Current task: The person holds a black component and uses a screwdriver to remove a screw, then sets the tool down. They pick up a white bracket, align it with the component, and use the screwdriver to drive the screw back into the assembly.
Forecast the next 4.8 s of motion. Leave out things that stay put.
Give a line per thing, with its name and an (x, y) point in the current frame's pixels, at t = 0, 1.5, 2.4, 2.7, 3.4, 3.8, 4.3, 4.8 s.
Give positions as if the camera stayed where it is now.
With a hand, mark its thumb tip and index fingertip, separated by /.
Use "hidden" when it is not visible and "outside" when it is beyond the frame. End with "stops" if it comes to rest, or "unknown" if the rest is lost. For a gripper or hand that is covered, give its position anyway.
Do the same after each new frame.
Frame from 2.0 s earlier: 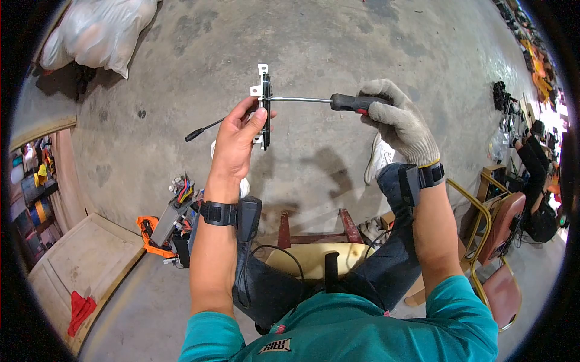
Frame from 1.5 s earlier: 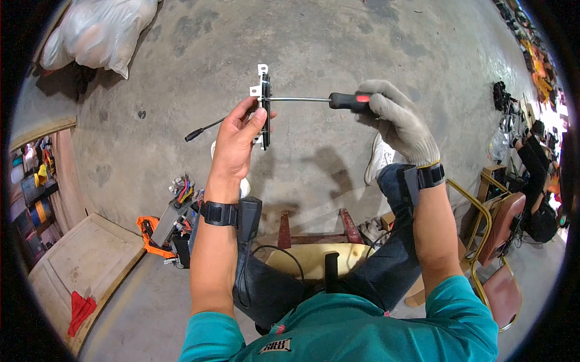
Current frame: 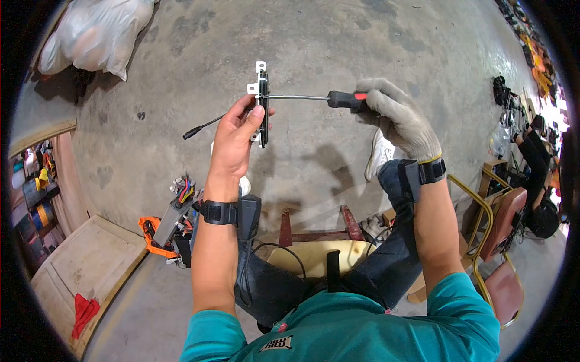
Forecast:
black oval component with white bracket and cable: (263, 104) (263, 104) (305, 124) (308, 126) (311, 120) (309, 119) (256, 107) (243, 108)
screwdriver with black and red handle: (333, 99) (333, 99) (351, 92) (335, 97) (333, 99) (330, 100) (326, 110) (330, 100)
left hand: (263, 108)/(263, 95) (257, 105)/(261, 94) (305, 120)/(303, 110) (313, 125)/(306, 111) (320, 131)/(305, 111) (317, 130)/(304, 109) (258, 100)/(256, 92) (240, 100)/(241, 92)
right hand: (373, 92)/(362, 87) (373, 88)/(360, 88) (329, 116)/(336, 108) (321, 120)/(327, 102) (325, 122)/(334, 111) (323, 123)/(331, 112) (325, 126)/(328, 120) (325, 120)/(330, 111)

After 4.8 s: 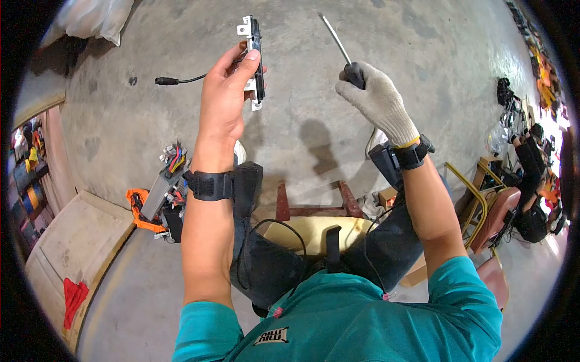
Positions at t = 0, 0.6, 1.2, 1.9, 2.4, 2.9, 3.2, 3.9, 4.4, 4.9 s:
black oval component with white bracket and cable: (256, 62) (262, 55) (222, 74) (220, 64) (219, 58) (218, 54) (220, 55) (217, 53) (224, 52) (228, 50)
screwdriver with black and red handle: (350, 66) (368, 51) (303, 159) (308, 130) (324, 98) (325, 67) (330, 70) (330, 51) (342, 85) (347, 101)
left hand: (255, 51)/(255, 46) (256, 46)/(262, 40) (206, 51)/(219, 46) (199, 53)/(214, 45) (207, 50)/(218, 43) (206, 47)/(218, 40) (207, 47)/(219, 41) (205, 45)/(217, 40) (212, 42)/(225, 37) (215, 41)/(228, 35)
right hand: (343, 86)/(348, 77) (377, 69)/(379, 54) (307, 164)/(307, 158) (312, 138)/(315, 132) (330, 105)/(329, 104) (328, 73)/(330, 74) (335, 75)/(336, 76) (336, 54)/(339, 54) (350, 87)/(350, 88) (353, 104)/(352, 105)

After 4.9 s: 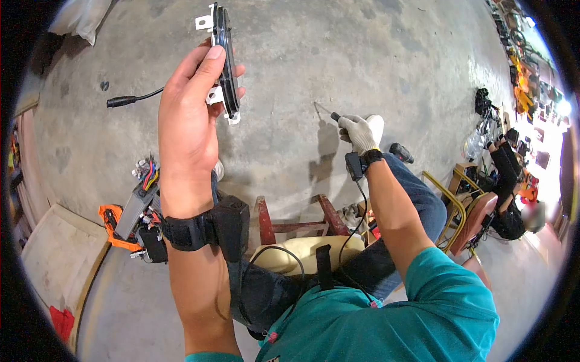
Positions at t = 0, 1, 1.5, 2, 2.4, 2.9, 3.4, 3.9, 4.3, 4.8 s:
black oval component with white bracket and cable: (225, 62) (278, 60) (287, 61) (289, 64) (291, 59) (295, 57) (297, 60) stops
screwdriver with black and red handle: (333, 116) (388, 80) (381, 91) (375, 93) (374, 92) (376, 95) (378, 93) (376, 94) (373, 97) (365, 94)
left hand: (212, 50)/(224, 42) (254, 57)/(281, 41) (264, 68)/(289, 43) (276, 75)/(283, 45) (286, 75)/(280, 42) (296, 76)/(284, 40) (298, 78)/(285, 45) (296, 76)/(286, 46) stops
right hand: (341, 120)/(338, 120) (424, 100)/(414, 86) (420, 104)/(410, 89) (417, 101)/(404, 88) (417, 96)/(401, 91) (419, 97)/(403, 94) (431, 89)/(405, 87) (423, 95)/(407, 89) (417, 93)/(402, 92) (400, 100)/(390, 95)

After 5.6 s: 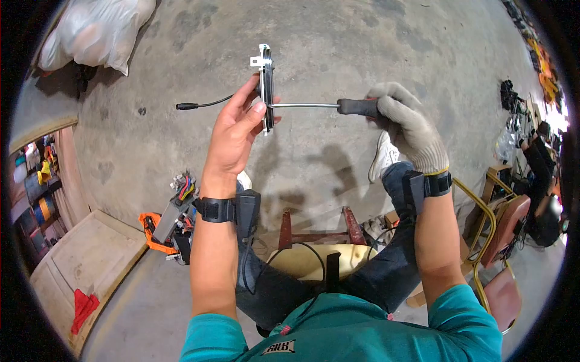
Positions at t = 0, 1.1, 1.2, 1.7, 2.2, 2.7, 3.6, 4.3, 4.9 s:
black oval component with white bracket and cable: (266, 90) (263, 89) (264, 90) (263, 89) (262, 89) (259, 89) (256, 89) (257, 88) (248, 90)
screwdriver with black and red handle: (342, 106) (339, 105) (340, 103) (338, 109) (339, 105) (338, 105) (332, 108) (338, 107) (351, 114)

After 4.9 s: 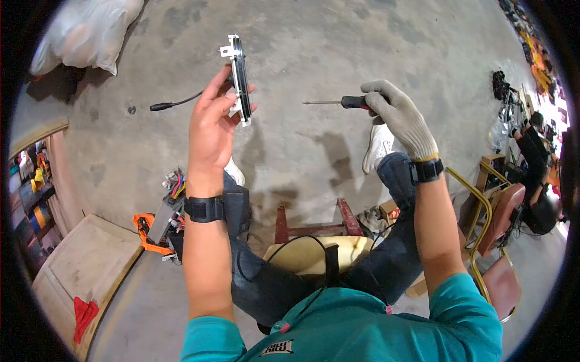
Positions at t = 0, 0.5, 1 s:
black oval component with white bracket and cable: (240, 80) (230, 86) (235, 88)
screwdriver with black and red handle: (345, 102) (344, 124) (345, 122)
left hand: (232, 94)/(234, 68) (218, 99)/(223, 73) (222, 97)/(230, 74)
right hand: (372, 96)/(365, 91) (356, 127)/(356, 123) (355, 124)/(352, 127)

